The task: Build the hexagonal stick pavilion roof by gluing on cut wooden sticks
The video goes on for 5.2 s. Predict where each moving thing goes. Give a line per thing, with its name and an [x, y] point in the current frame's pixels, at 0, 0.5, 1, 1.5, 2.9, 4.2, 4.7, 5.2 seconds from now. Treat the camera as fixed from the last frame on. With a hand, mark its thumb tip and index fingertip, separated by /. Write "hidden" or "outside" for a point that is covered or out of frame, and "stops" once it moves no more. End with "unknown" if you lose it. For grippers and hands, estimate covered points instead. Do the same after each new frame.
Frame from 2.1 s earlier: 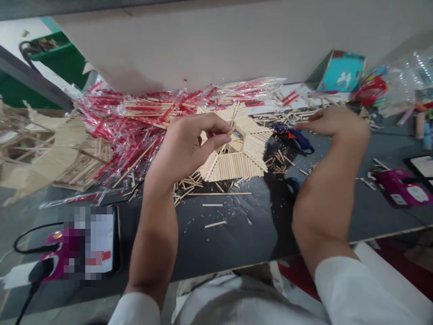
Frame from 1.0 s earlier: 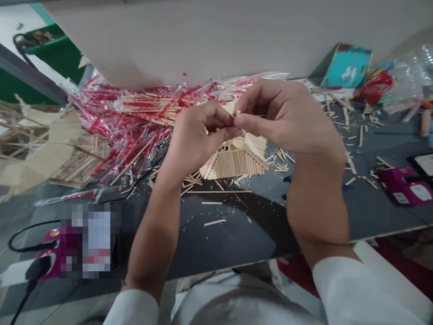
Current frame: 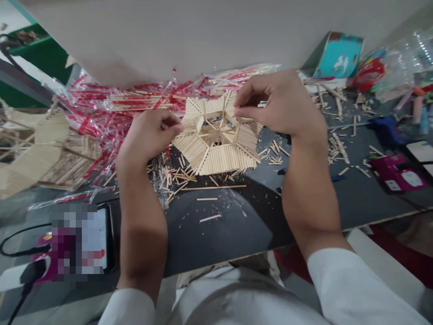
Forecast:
right hand: [232, 117]/[238, 111] [232, 119]/[236, 115] [234, 119]/[238, 115] [234, 120]/[238, 116] [238, 118]/[239, 116] [238, 120]/[238, 109] [240, 118]/[237, 109] [257, 104]/[257, 94]

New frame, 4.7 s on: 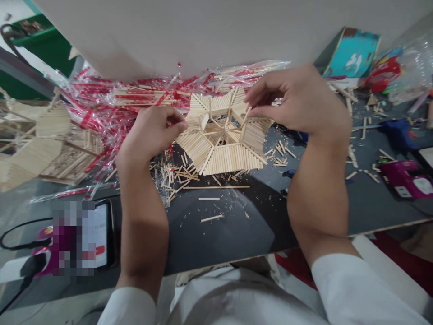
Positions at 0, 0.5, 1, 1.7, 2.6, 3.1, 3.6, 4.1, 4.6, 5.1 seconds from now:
hexagonal wooden stick pavilion: [223, 134] [223, 134] [222, 134] [224, 140] [227, 146] [227, 137] stops
blue hot glue gun with orange trigger: [301, 137] [301, 137] [301, 137] [301, 137] [301, 137] [301, 125] [322, 129] [389, 142] [378, 145] [383, 144]
left hand: [186, 126]/[186, 127] [185, 127]/[184, 127] [186, 125]/[182, 121] [192, 127]/[194, 124] [253, 187]/[254, 181] [269, 177]/[257, 169] [266, 174]/[260, 170] stops
right hand: [248, 117]/[245, 106] [267, 102]/[267, 91] [280, 137]/[282, 126] [256, 170]/[252, 160] [299, 158]/[309, 146] [289, 125]/[302, 124] unknown

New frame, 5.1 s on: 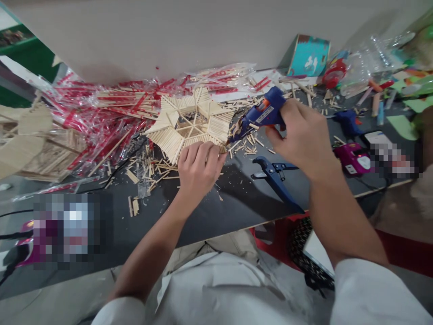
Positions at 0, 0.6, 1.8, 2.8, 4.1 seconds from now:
blue hot glue gun with orange trigger: [264, 112] [257, 114] [270, 106] [267, 129] [263, 128]
right hand: [270, 128]/[269, 117] [261, 124]/[261, 112] [262, 124]/[268, 113] [254, 144]/[267, 140] [257, 143]/[267, 142]

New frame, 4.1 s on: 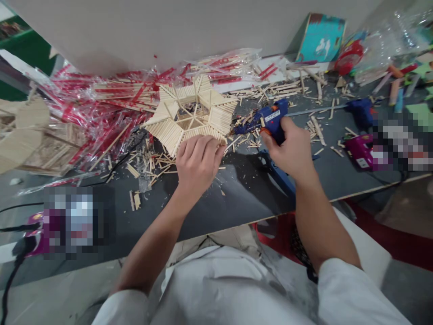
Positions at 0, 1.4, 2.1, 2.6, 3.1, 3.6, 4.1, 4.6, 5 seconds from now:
blue hot glue gun with orange trigger: [269, 118] [282, 115] [281, 119] [265, 142] [248, 148] [238, 154] [240, 157] [264, 149] [269, 145]
left hand: [224, 148]/[221, 145] [223, 148]/[224, 143] [224, 151]/[222, 143] [209, 156]/[207, 149] [213, 151]/[211, 143] [219, 151]/[218, 145] [211, 154]/[210, 138] [181, 159]/[172, 148] [181, 149]/[185, 152]
right hand: [261, 135]/[272, 133] [266, 131]/[276, 129] [263, 135]/[277, 132] [255, 155]/[272, 156] [238, 163]/[247, 162] [229, 166]/[240, 167] [230, 167]/[239, 169] [253, 163]/[262, 163] [256, 158]/[266, 161]

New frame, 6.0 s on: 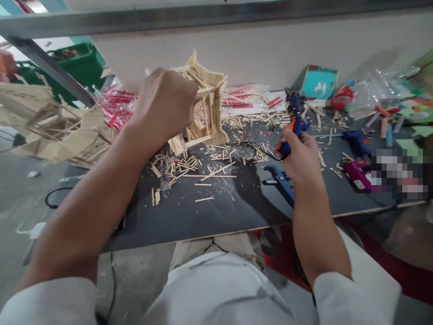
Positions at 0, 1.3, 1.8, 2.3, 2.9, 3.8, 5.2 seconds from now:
hexagonal wooden stick pavilion: [195, 105] [202, 128] [203, 128] [204, 130] [200, 104] [193, 94] [193, 99]
blue hot glue gun with orange trigger: [295, 115] [236, 73] [229, 77] [236, 78] [273, 124] [233, 135] [223, 134]
left hand: [199, 99]/[192, 109] [238, 120]/[239, 127] [209, 137]/[211, 143] [178, 129]/[186, 134] [201, 112]/[194, 110] [193, 98]/[188, 92] [193, 95]/[191, 93]
right hand: [280, 127]/[288, 134] [217, 96]/[234, 101] [213, 98]/[226, 105] [221, 106]/[229, 108] [255, 137]/[268, 136] [232, 146]/[234, 133] [228, 145]/[225, 132]

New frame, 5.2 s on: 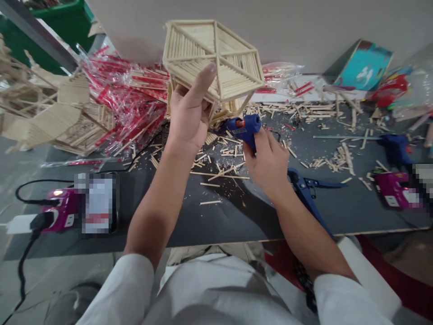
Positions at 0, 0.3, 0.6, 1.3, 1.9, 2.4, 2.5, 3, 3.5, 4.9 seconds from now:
hexagonal wooden stick pavilion: [212, 72] [209, 72] [208, 72] [201, 72] [202, 72] [202, 71] [203, 72] [202, 79] [198, 81] [197, 77]
blue hot glue gun with orange trigger: [244, 127] [245, 128] [246, 130] [255, 133] [243, 128] [250, 124] [246, 127] [239, 129] [243, 134] [238, 132]
left hand: [213, 66]/[210, 62] [210, 67]/[208, 55] [208, 65]/[205, 62] [203, 65]/[199, 58] [204, 65]/[201, 60] [208, 65]/[189, 38] [210, 65]/[191, 39] [203, 70]/[189, 43] [200, 69]/[183, 43] [196, 74]/[191, 51]
right hand: [248, 143]/[247, 125] [249, 144]/[247, 126] [250, 145]/[249, 128] [251, 146]/[258, 134] [244, 144]/[245, 130] [246, 143]/[250, 127] [245, 143]/[247, 127] [244, 144]/[244, 127] [248, 149]/[247, 131] [244, 148]/[241, 132]

